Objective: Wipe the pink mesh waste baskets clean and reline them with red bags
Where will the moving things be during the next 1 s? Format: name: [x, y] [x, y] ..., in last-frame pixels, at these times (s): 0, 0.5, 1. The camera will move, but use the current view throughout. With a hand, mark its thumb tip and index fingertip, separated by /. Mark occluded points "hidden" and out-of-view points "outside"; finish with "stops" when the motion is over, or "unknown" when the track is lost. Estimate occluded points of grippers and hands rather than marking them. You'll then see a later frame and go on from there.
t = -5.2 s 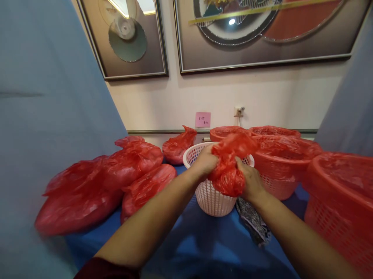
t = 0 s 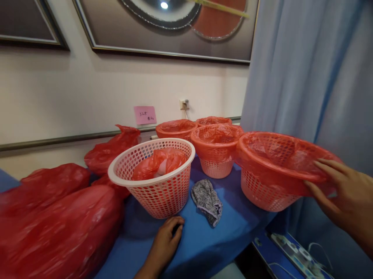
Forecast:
red plastic bag: [283, 157] [279, 157] [275, 156]
left hand: [181, 226]/[185, 225] [181, 239]/[187, 235] [181, 235]/[187, 233]

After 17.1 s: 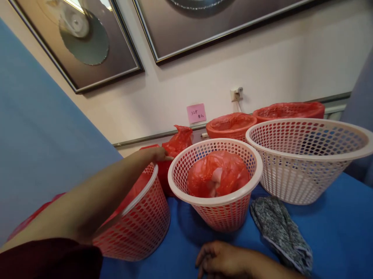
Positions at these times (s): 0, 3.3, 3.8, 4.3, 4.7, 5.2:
pink mesh waste basket: [217, 188] [217, 188] [217, 188] [222, 200] [198, 234] [138, 250]
pink mesh waste basket: [134, 219] [134, 219] [134, 219] [115, 234] [86, 262] outside

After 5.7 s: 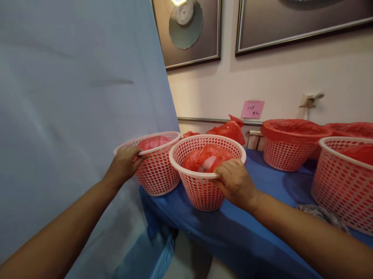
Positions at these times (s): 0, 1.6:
pink mesh waste basket: [206, 174] [201, 161]
pink mesh waste basket: [154, 164] [177, 142]
pink mesh waste basket: [349, 186] outside
left hand: [147, 156]/[141, 160] [264, 225]/[278, 229]
right hand: [212, 175]/[215, 178] outside

